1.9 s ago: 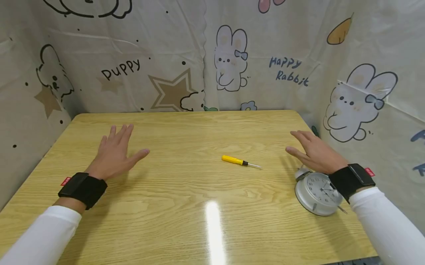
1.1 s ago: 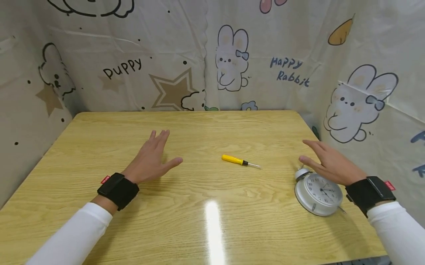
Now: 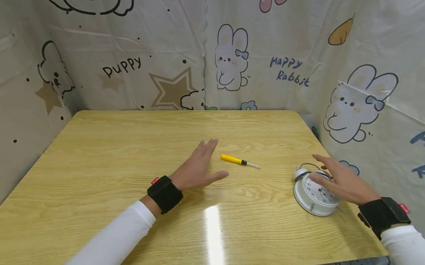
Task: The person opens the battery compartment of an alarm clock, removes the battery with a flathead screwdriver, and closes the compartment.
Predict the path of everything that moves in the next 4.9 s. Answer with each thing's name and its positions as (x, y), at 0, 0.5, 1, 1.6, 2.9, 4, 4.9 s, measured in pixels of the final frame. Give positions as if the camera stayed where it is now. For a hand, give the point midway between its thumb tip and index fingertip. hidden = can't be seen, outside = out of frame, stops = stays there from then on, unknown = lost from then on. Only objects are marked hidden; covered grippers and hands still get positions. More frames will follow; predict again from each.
right hand: (303, 164) (303, 167) (304, 169) (305, 178) (315, 187) stops

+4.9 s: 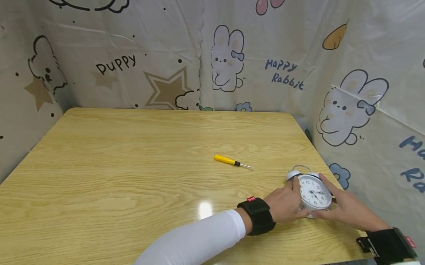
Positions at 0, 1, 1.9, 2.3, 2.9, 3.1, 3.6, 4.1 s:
white twin-bell alarm clock: (311, 194) (300, 193) (290, 194) (285, 195) (275, 197) (270, 197) (261, 197) (250, 196)
left hand: (295, 191) (285, 193) (272, 196) (266, 196) (256, 197) (253, 197) (243, 196) (232, 196)
right hand: (306, 190) (295, 190) (287, 193) (283, 193) (275, 195) (271, 195) (262, 194) (251, 194)

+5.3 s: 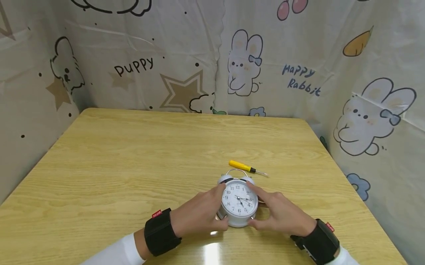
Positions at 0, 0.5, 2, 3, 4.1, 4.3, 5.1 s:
white twin-bell alarm clock: (238, 202) (228, 201) (220, 202) stops
left hand: (222, 202) (212, 201) (205, 200) (207, 200) (204, 200) (205, 201) (204, 191)
right hand: (240, 198) (230, 199) (222, 198) (224, 201) (222, 207) (223, 206) (223, 201)

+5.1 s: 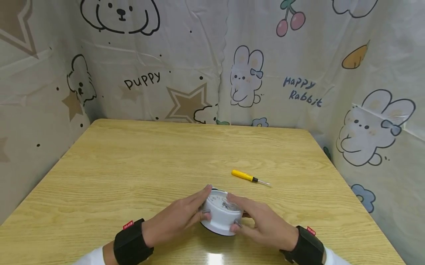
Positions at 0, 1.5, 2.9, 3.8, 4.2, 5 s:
white twin-bell alarm clock: (222, 211) (225, 200) (224, 208) stops
left hand: (207, 198) (207, 187) (208, 190) (207, 191) (205, 195) (207, 189)
right hand: (225, 208) (237, 189) (231, 194) (228, 195) stops

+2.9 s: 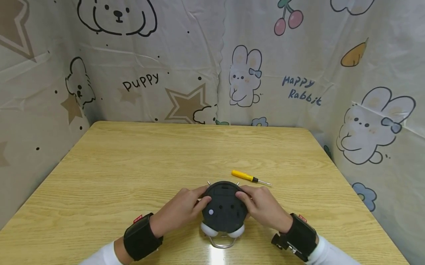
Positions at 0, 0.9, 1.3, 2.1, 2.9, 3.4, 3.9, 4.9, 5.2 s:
left hand: (208, 190) (207, 192) (205, 196) (206, 189) (219, 198) stops

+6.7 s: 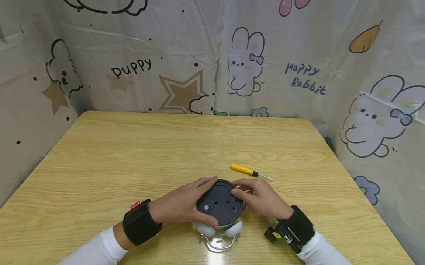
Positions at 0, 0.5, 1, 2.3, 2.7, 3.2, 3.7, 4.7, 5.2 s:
right hand: (225, 186) (225, 186) (224, 187) (216, 188) stops

